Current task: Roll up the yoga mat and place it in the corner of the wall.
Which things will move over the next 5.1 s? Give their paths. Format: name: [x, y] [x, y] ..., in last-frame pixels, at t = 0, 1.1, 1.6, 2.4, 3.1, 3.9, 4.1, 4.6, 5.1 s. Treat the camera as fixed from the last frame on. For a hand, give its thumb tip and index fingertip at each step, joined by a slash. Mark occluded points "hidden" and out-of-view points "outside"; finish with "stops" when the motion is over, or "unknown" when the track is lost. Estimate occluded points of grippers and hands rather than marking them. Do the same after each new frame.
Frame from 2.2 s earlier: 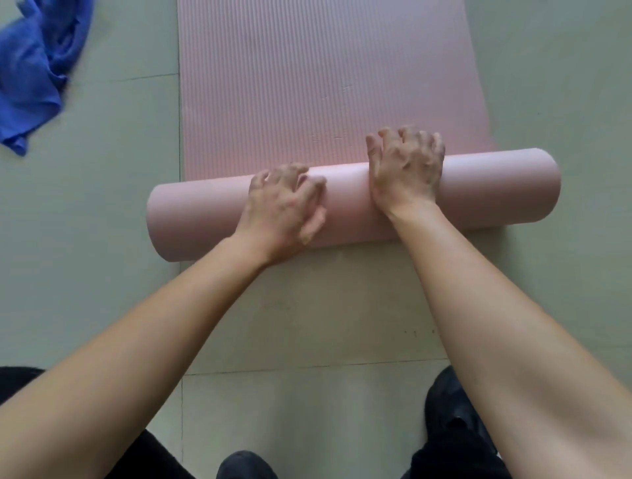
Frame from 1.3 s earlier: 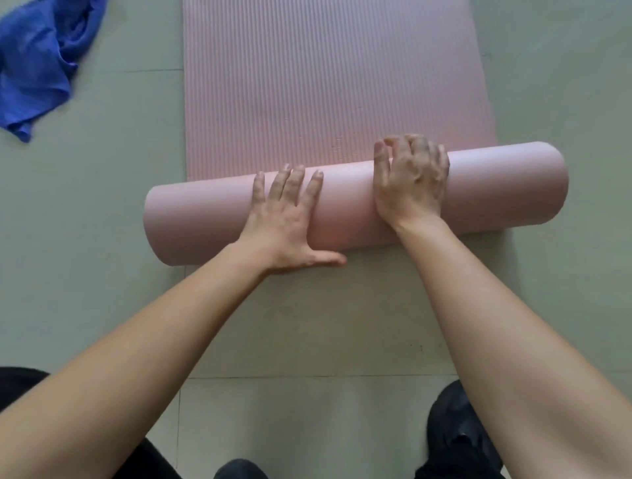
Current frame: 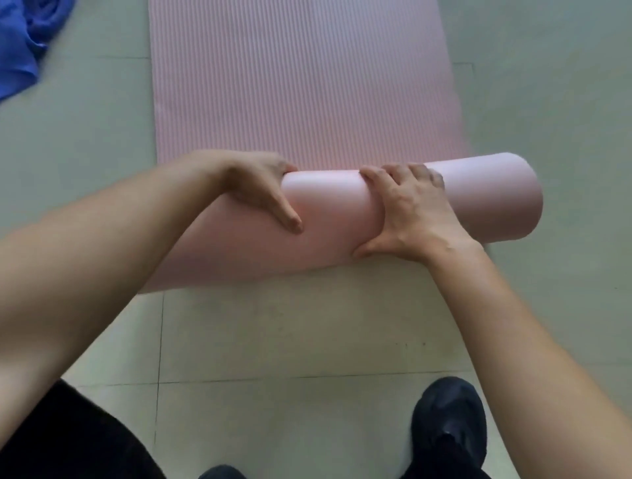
pink yoga mat: [326, 173] [325, 159] [325, 171] [344, 176] [356, 190] [354, 192] [394, 114] hidden hidden
left hand: [296, 229]/[298, 198] [284, 233]/[284, 155] [281, 238]/[292, 176] [301, 224]/[321, 152] [330, 221]/[333, 155] [364, 154]/[346, 136] [399, 42]/[380, 15] unknown
right hand: [353, 252]/[367, 165] [357, 182]/[374, 121] [351, 257]/[357, 169] [366, 242]/[388, 139] [409, 158]/[437, 136] [524, 162]/[489, 177] [573, 37]/[533, 75] unknown

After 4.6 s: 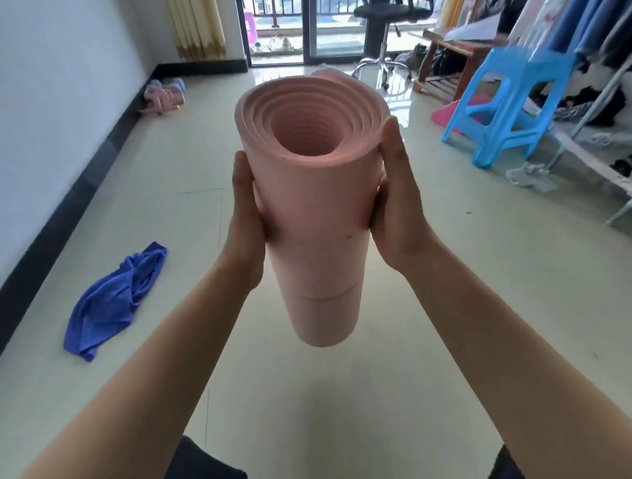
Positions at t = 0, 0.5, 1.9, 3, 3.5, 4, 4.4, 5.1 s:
pink yoga mat: [316, 207] [329, 268] [307, 32] outside outside outside outside outside
left hand: [246, 154]/[300, 156] [297, 170]/[286, 152] unknown
right hand: [370, 123]/[354, 136] [382, 155]/[371, 167] unknown

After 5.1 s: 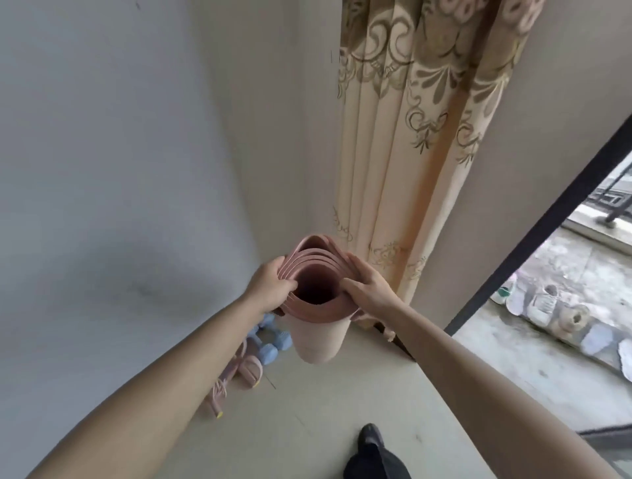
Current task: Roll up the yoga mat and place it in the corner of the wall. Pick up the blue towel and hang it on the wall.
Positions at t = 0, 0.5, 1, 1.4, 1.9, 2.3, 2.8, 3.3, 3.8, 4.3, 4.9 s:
pink yoga mat: [317, 298] [297, 245] [304, 264] stops
left hand: [294, 285]/[302, 271] [291, 223]/[285, 222] [288, 229]/[287, 227] [290, 239]/[288, 238] [261, 177]/[250, 171] [193, 188]/[159, 172] unknown
right hand: [342, 284]/[334, 255] [312, 207]/[305, 194] [311, 228]/[307, 217] [306, 233]/[304, 228] [302, 162]/[305, 152] [233, 157]/[225, 132] outside unknown

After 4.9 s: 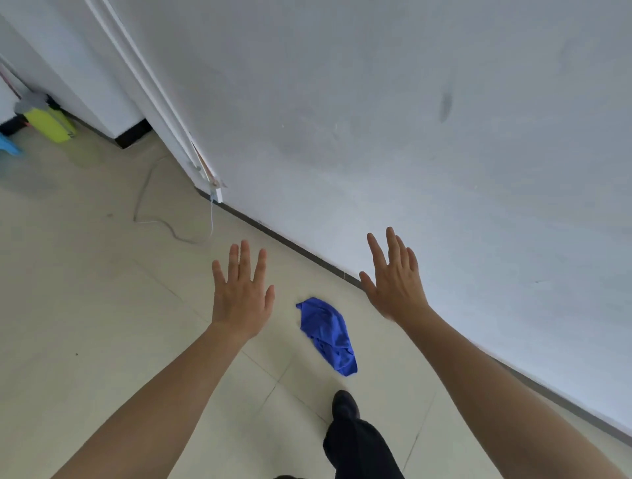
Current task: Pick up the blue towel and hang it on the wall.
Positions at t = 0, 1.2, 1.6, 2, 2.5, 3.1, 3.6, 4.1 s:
blue towel: [328, 334] [323, 326] [319, 328] [311, 268] [302, 215] [449, 356] outside hidden
left hand: [272, 285]/[258, 249] [311, 345]/[317, 335] [296, 328]/[301, 318] [280, 266]/[290, 264] [288, 141]/[262, 147] [447, 317]/[482, 280] unknown
right hand: [363, 274]/[375, 238] [339, 363]/[341, 353] [336, 336]/[335, 325] [334, 268]/[336, 268] [342, 201]/[351, 200] [580, 409]/[567, 448] unknown

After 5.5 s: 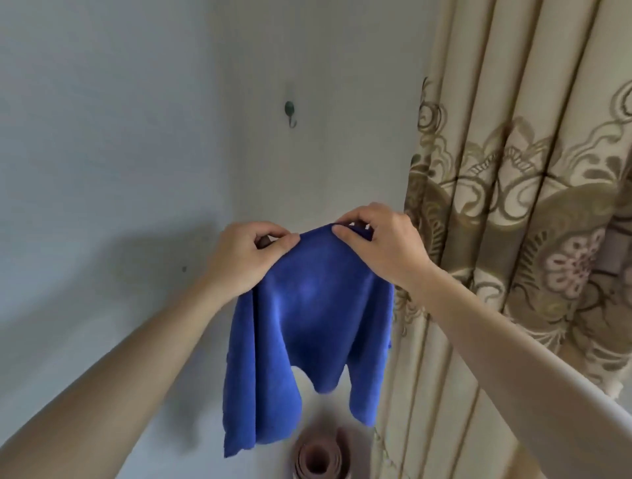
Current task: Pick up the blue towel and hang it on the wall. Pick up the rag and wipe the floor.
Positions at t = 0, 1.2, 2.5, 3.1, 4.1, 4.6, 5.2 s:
blue towel: [311, 316] [307, 221] hidden hidden hidden hidden hidden
left hand: [294, 235]/[294, 243] [259, 193]/[257, 187] unknown
right hand: [338, 226]/[335, 225] [319, 171]/[314, 154] unknown

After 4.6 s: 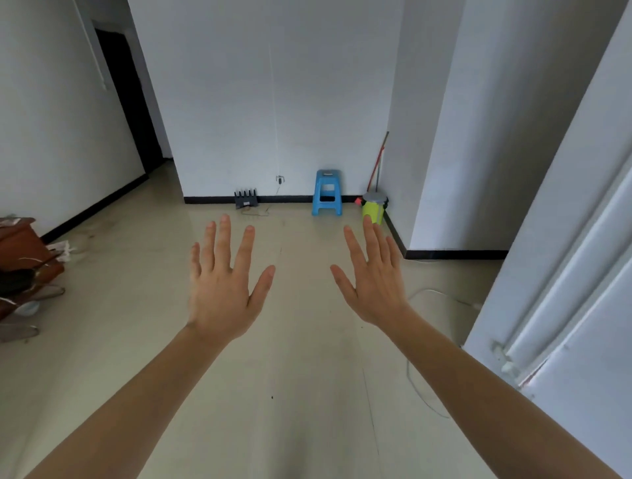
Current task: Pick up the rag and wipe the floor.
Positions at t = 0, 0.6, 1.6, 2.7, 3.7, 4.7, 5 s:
grey-brown rag: [328, 173] [328, 173] [328, 173] [328, 173] [328, 174] [344, 126] [312, 124]
left hand: [267, 268]/[246, 232] [297, 162]/[290, 146] [300, 130]/[296, 123] [313, 134]/[312, 132] [317, 174]/[319, 174] [342, 121]/[348, 120] [323, 121]/[331, 118]
right hand: [337, 267]/[351, 230] [328, 166]/[337, 151] [317, 133]/[320, 125] [329, 139]/[331, 133] [330, 172]/[331, 174] [344, 124]/[344, 126] [311, 123]/[310, 124]

